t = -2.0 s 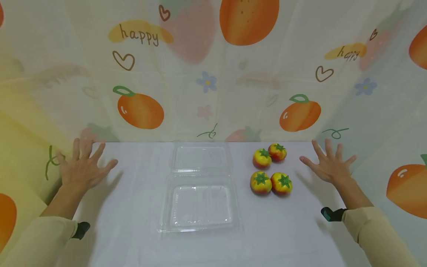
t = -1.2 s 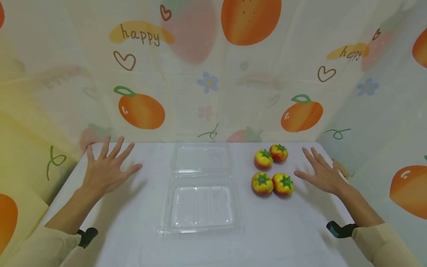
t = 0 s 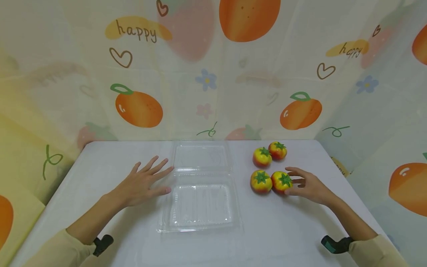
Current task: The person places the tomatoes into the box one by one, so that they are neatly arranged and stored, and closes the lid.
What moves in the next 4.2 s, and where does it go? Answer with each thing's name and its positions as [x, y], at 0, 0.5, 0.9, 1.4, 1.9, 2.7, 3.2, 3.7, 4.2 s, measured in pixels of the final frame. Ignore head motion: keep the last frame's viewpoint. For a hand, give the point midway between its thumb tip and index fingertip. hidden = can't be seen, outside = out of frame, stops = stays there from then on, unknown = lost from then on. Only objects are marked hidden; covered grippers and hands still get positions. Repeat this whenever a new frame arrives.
yellow-red tomato: [282, 182] [281, 182] [281, 182] [281, 183] [283, 180] [287, 170] [273, 159] [244, 165] [227, 177]
right hand: [280, 178] [277, 180] [278, 180] [278, 180] [280, 177] [283, 169] [270, 159] [242, 164] [224, 175]

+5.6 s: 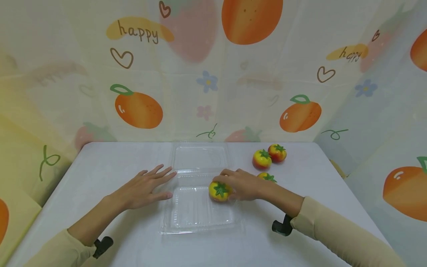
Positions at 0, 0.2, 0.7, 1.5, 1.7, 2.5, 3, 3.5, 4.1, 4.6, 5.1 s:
yellow-red tomato: [266, 179] [266, 179] [266, 179] [266, 179] [266, 179] [267, 185] [266, 185] [267, 181] [253, 168] [226, 168] [203, 181]
right hand: [216, 190] [215, 191] [217, 186] [256, 168] [262, 169] [263, 179] [262, 182] [261, 178] [248, 167] [222, 167] [200, 180]

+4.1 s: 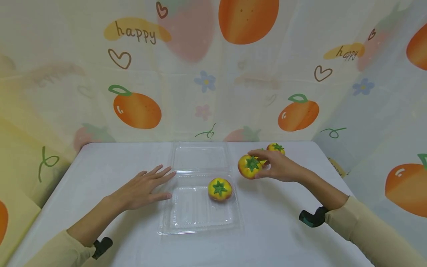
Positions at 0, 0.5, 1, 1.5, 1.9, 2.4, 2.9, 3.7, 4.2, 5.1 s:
yellow-red tomato: [250, 166] [224, 167] [202, 180] [193, 187] [185, 193] stops
right hand: [246, 166] [220, 167] [199, 179] [189, 187] [181, 192] [179, 192] [181, 188] [201, 168] [243, 141] [258, 155]

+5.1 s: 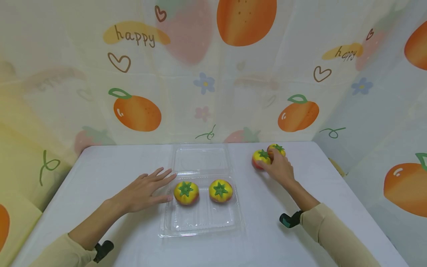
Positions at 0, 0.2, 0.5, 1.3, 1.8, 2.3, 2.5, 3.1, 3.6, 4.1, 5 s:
yellow-red tomato: [261, 159] [261, 159] [261, 159] [260, 159] [254, 158] [241, 156] [234, 158] [210, 187] [199, 204] [191, 215] [185, 218]
right hand: [258, 156] [259, 157] [259, 158] [258, 158] [253, 159] [240, 157] [232, 160] [210, 186] [200, 201] [189, 213] [184, 217]

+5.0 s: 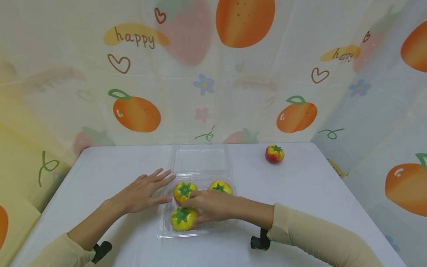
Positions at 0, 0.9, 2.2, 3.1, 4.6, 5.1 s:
yellow-red tomato: [274, 154] [274, 154] [274, 154] [275, 154] [257, 155] [244, 165]
right hand: [183, 217] [198, 197] [267, 144] [274, 152] [253, 156] [240, 167]

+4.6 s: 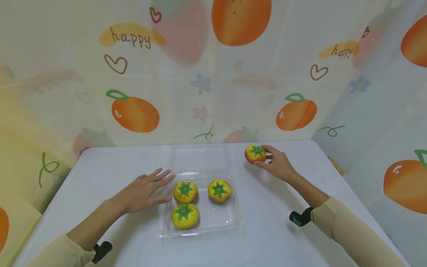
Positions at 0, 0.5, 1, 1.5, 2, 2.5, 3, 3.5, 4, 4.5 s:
yellow-red tomato: [255, 154] [241, 165] [229, 182] [224, 195] [221, 204] [221, 212] stops
right hand: [252, 155] [239, 166] [228, 183] [223, 194] [219, 203] [217, 210] [218, 212] [217, 212] [219, 212] [220, 205]

